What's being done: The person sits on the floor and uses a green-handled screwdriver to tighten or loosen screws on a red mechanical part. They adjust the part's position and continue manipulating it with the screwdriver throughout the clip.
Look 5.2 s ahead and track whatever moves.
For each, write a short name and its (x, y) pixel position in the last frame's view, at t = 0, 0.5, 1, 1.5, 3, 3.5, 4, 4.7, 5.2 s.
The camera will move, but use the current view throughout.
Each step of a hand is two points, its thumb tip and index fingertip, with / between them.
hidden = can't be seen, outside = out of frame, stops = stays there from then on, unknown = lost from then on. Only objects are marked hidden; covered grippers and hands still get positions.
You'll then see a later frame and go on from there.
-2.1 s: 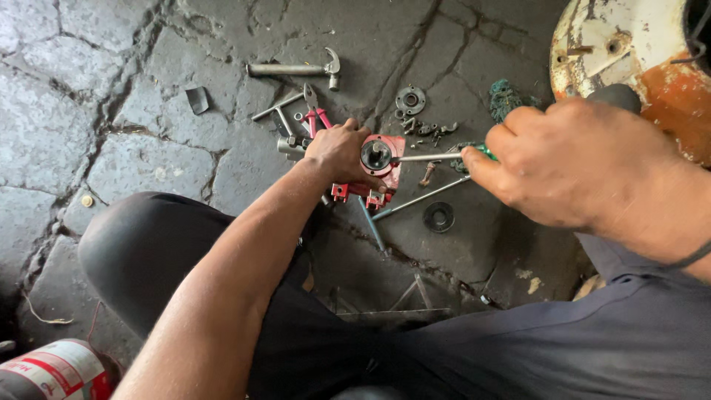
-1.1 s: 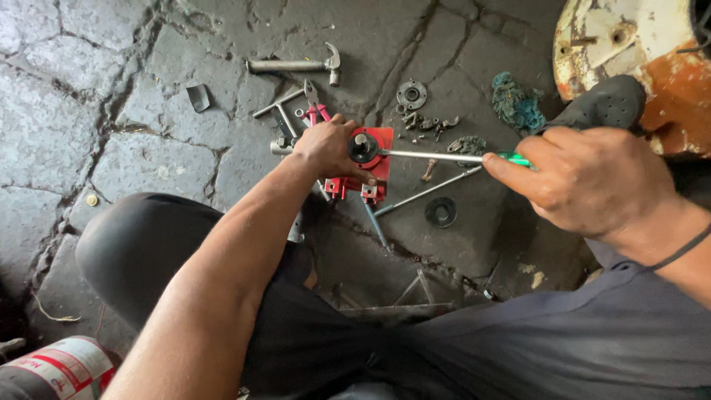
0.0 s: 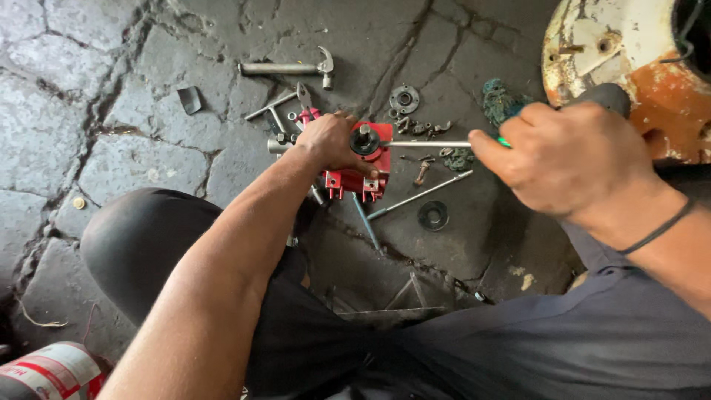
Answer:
red mechanical pump housing: (359, 159) (355, 158) (364, 156) (365, 157) (373, 158) (373, 153) (380, 157) (382, 151) (381, 149)
long green-handled screwdriver: (467, 143) (469, 145) (484, 134) (488, 145) (487, 133) (494, 135) (497, 137) (516, 156) (491, 155)
left hand: (372, 181)/(353, 124) (369, 179)/(346, 120) (378, 182)/(357, 118) (376, 183)/(359, 113) (391, 182)/(367, 121) (395, 174)/(365, 115) (387, 182)/(372, 125) (389, 169)/(363, 115) (393, 170)/(366, 115)
right hand: (507, 146)/(492, 139) (507, 164)/(496, 141) (511, 151)/(538, 130) (514, 164)/(528, 141) (513, 166)/(537, 134) (519, 170)/(539, 123) (515, 169)/(539, 129) (535, 180)/(552, 145) (524, 174)/(518, 151)

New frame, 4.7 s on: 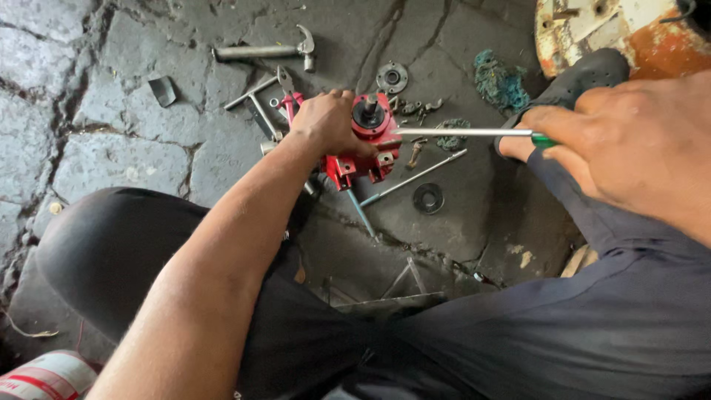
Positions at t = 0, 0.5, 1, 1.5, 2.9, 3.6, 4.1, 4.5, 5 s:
long green-handled screwdriver: (498, 132) (471, 133) (471, 131) (459, 134) (463, 147) (418, 116) (388, 139) (394, 130) (403, 98)
right hand: (518, 156)/(533, 118) (507, 150)/(500, 127) (504, 151)/(496, 128) (501, 154)/(487, 133) (502, 175)/(494, 158) (415, 175)/(420, 171) (389, 179)/(402, 164) (396, 172)/(409, 162) (394, 160)/(403, 147)

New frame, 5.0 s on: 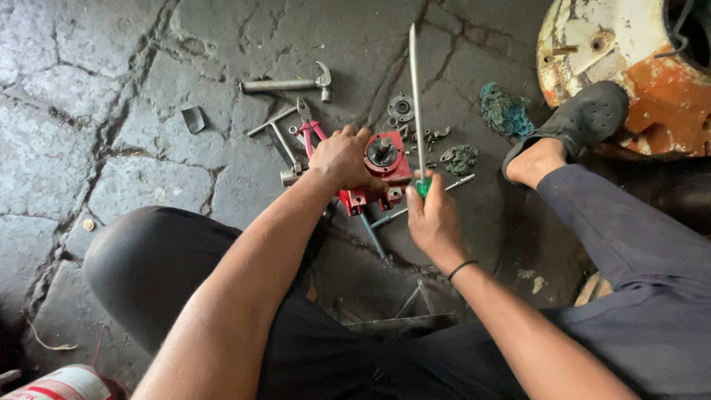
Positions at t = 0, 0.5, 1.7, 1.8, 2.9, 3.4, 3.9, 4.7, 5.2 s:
red mechanical pump housing: (377, 169) (375, 174) (382, 180) (381, 177) hidden hidden (366, 216) (359, 186) (365, 191)
long green-handled screwdriver: (420, 131) (490, 141) (410, 232) stops
small green tester screwdriver: hidden hidden outside outside outside outside (372, 132) (339, 179) hidden
left hand: (383, 194)/(364, 136) (378, 200)/(368, 143) (386, 203)/(377, 148) (384, 201)/(373, 147) (398, 333)/(372, 265) (400, 322)/(371, 258) (381, 245)/(347, 190) (361, 211)/(349, 156) (366, 216)/(357, 162)
right hand: (409, 188)/(418, 176) (454, 156)/(452, 167) (423, 226)/(427, 216) (421, 220)/(426, 209) (533, 7)/outside (556, 55)/(577, 36) (443, 149)/(428, 149) (389, 184)/(389, 177) (395, 180)/(391, 175)

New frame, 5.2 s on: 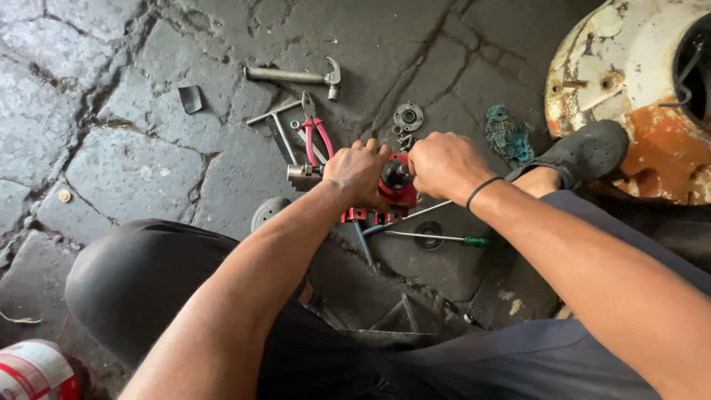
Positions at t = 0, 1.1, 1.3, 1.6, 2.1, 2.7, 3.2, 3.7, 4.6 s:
red mechanical pump housing: (387, 187) (376, 174) (373, 175) (375, 177) (369, 184) (372, 177) (374, 179) (376, 185) (379, 188)
small green tester screwdriver: hidden (422, 183) (411, 170) (414, 174) (420, 181) (425, 188) (424, 186) hidden hidden
left hand: (385, 214)/(381, 156) (384, 198)/(364, 143) (379, 198)/(366, 144) (377, 203)/(369, 149) (370, 209)/(365, 154) (372, 203)/(363, 149) (372, 205)/(364, 151) (381, 208)/(369, 156) (383, 209)/(375, 156)
right hand: (422, 180)/(418, 174) (413, 174)/(415, 169) (414, 170)/(414, 163) (409, 162)/(408, 154) (403, 181)/(401, 178) (409, 184)/(410, 176) (413, 187)/(411, 176) (412, 180)/(417, 173) (412, 189)/(416, 187)

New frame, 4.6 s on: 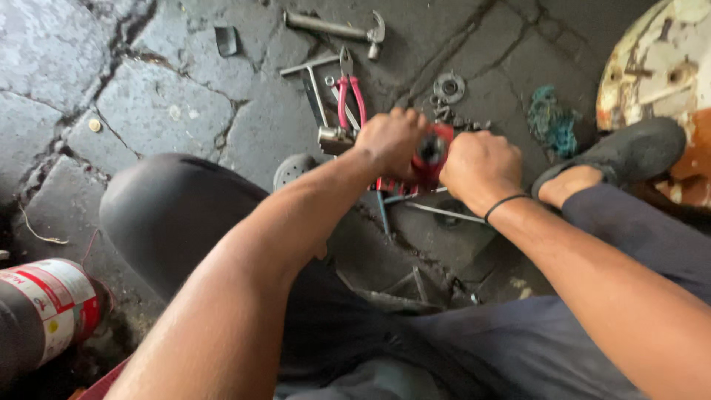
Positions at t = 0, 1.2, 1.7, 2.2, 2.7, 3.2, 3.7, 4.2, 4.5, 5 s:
red mechanical pump housing: (417, 159) (416, 150) (415, 150) (415, 155) (378, 159) (386, 151) (396, 152) (405, 149) (408, 148) (409, 155)
small green tester screwdriver: hidden (455, 158) (444, 151) hidden hidden hidden hidden hidden hidden (451, 125)
left hand: (417, 182)/(418, 125) (412, 176)/(399, 120) (421, 180)/(406, 119) (427, 181)/(404, 123) (378, 191)/(364, 133) (392, 179)/(367, 124) (388, 182)/(387, 119) (404, 176)/(392, 115) (414, 179)/(393, 117) (422, 159)/(419, 117)
right hand: (453, 164)/(458, 162) (453, 164)/(457, 153) (451, 150)/(450, 142) (439, 148)/(436, 130) (402, 160)/(398, 159) (412, 150)/(408, 147) (423, 151)/(419, 145) (434, 147)/(432, 142) (434, 149)/(435, 143) (456, 130)/(453, 112)

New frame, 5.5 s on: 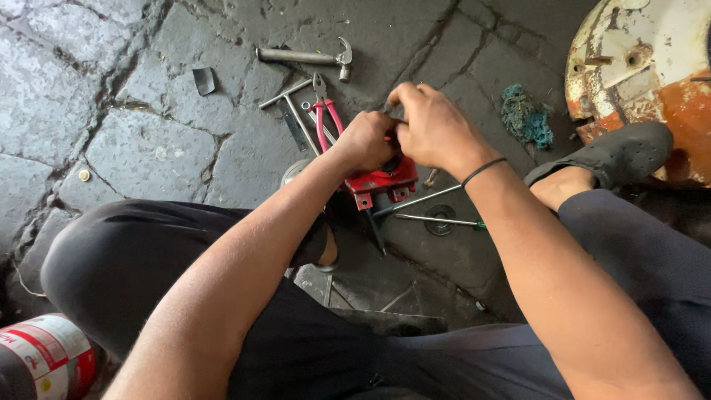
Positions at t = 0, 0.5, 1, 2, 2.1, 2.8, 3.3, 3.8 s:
red mechanical pump housing: (379, 169) (379, 169) (379, 169) (374, 188) (373, 172) (375, 173) (371, 173) (380, 164)
small green tester screwdriver: (413, 127) (410, 124) (408, 121) (389, 121) (387, 105) (390, 113) (400, 140) (393, 129)
left hand: (398, 145)/(400, 133) (410, 142)/(409, 130) (412, 134)/(406, 129) (389, 132)/(381, 122) (387, 116)/(382, 110) (394, 119)/(391, 116) (396, 152)/(395, 137) (388, 136)/(388, 131)
right hand: (403, 124)/(397, 99) (384, 67)/(386, 89) outside/(396, 27) (412, 177)/(385, 191) (404, 167)/(389, 177) (398, 165)/(391, 172) (397, 168)/(388, 177) (412, 158)/(417, 162)

